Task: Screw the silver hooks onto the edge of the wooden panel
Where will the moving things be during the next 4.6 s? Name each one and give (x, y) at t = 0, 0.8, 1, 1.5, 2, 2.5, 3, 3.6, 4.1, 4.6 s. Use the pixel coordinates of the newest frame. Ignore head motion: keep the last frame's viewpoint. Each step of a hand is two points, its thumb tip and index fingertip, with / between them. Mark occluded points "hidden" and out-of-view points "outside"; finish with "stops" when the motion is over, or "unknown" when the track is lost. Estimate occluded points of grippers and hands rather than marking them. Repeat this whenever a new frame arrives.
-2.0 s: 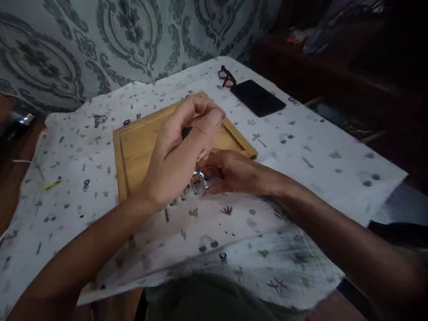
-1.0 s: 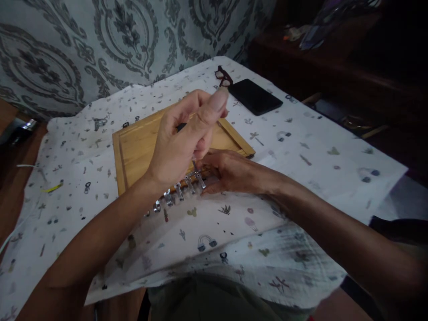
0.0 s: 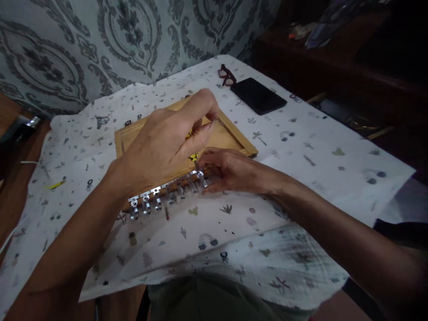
yellow and black screwdriver: (191, 146) (162, 133) (172, 137) (181, 138) (187, 142) (179, 141) hidden hidden (197, 146) (196, 149)
left hand: (212, 124)/(216, 129) (211, 73)/(214, 109) unknown

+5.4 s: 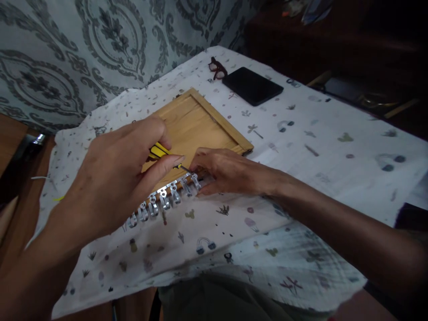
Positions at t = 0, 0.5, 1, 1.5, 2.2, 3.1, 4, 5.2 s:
yellow and black screwdriver: (163, 154) (165, 152) (167, 154) (169, 154) (172, 154) (172, 154) (176, 156) (174, 151)
right hand: (198, 192)/(192, 178) (198, 192)/(192, 178) (198, 192)/(193, 178) (198, 191)/(195, 179) (198, 192)/(197, 181) (198, 192)/(202, 181) (196, 191)/(201, 179) (195, 193)/(204, 181)

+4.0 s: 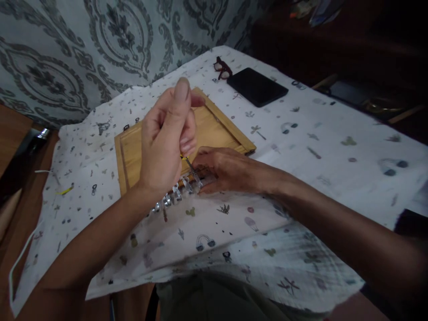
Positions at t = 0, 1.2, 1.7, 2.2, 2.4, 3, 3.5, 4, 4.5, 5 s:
yellow and black screwdriver: (181, 153) (180, 148) (176, 143) (177, 144) (183, 147) (186, 147) (185, 145) (185, 149) (180, 150) (178, 149)
left hand: (194, 68)/(203, 109) (215, 80)/(207, 124) (199, 72)/(196, 121) (205, 87)/(202, 128) (208, 95)/(210, 136) (217, 95)/(210, 134) (214, 99)/(211, 134) (198, 103)/(209, 139) (191, 99)/(199, 138) (188, 102)/(195, 134)
right hand: (198, 189)/(202, 178) (197, 191)/(206, 180) (199, 190)/(198, 178) (199, 190)/(197, 179) (198, 188)/(195, 180) (198, 188)/(194, 180) (199, 189)/(195, 179) (199, 189)/(193, 177) (199, 189)/(195, 178) (198, 189)/(196, 178)

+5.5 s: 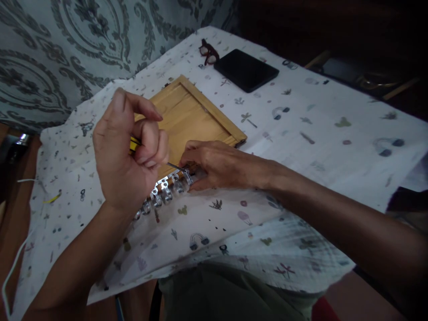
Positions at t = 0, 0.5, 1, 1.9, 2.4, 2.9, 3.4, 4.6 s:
yellow and black screwdriver: (140, 147) (148, 146) (153, 143) (151, 144) (156, 145) (157, 144) (166, 145) (158, 152)
left hand: (130, 78)/(158, 121) (160, 85)/(172, 125) (180, 91)/(190, 110) (169, 80)/(179, 113) (166, 81)/(186, 115) (178, 82)/(188, 115) (191, 103)/(210, 107) (134, 70)/(167, 98)

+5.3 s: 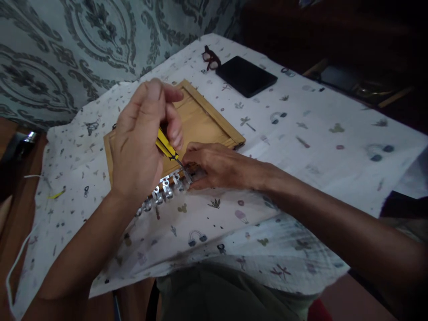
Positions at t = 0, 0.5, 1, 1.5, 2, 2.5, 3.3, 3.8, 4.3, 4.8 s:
yellow and black screwdriver: (166, 146) (167, 163) (136, 143) (139, 146) (141, 145) (152, 151) hidden hidden hidden hidden
left hand: (167, 77)/(185, 103) (186, 43)/(204, 113) (137, 57)/(156, 111) (114, 47)/(160, 114) (142, 57)/(162, 113) (158, 71)/(172, 109) (142, 57)/(175, 116) (124, 66)/(158, 112) (131, 86)/(157, 126) (166, 97)/(173, 118)

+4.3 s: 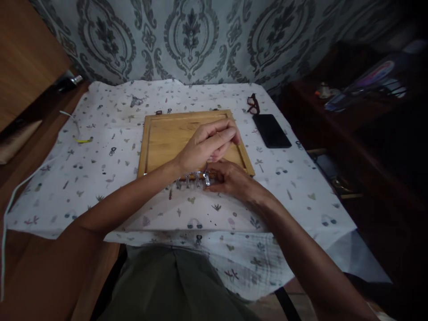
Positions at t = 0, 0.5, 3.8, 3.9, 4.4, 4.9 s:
left hand: (248, 126)/(235, 144) (252, 134)/(248, 146) (254, 104)/(245, 137) (252, 104)/(245, 135) (241, 97)/(238, 146) (246, 102)/(241, 135)

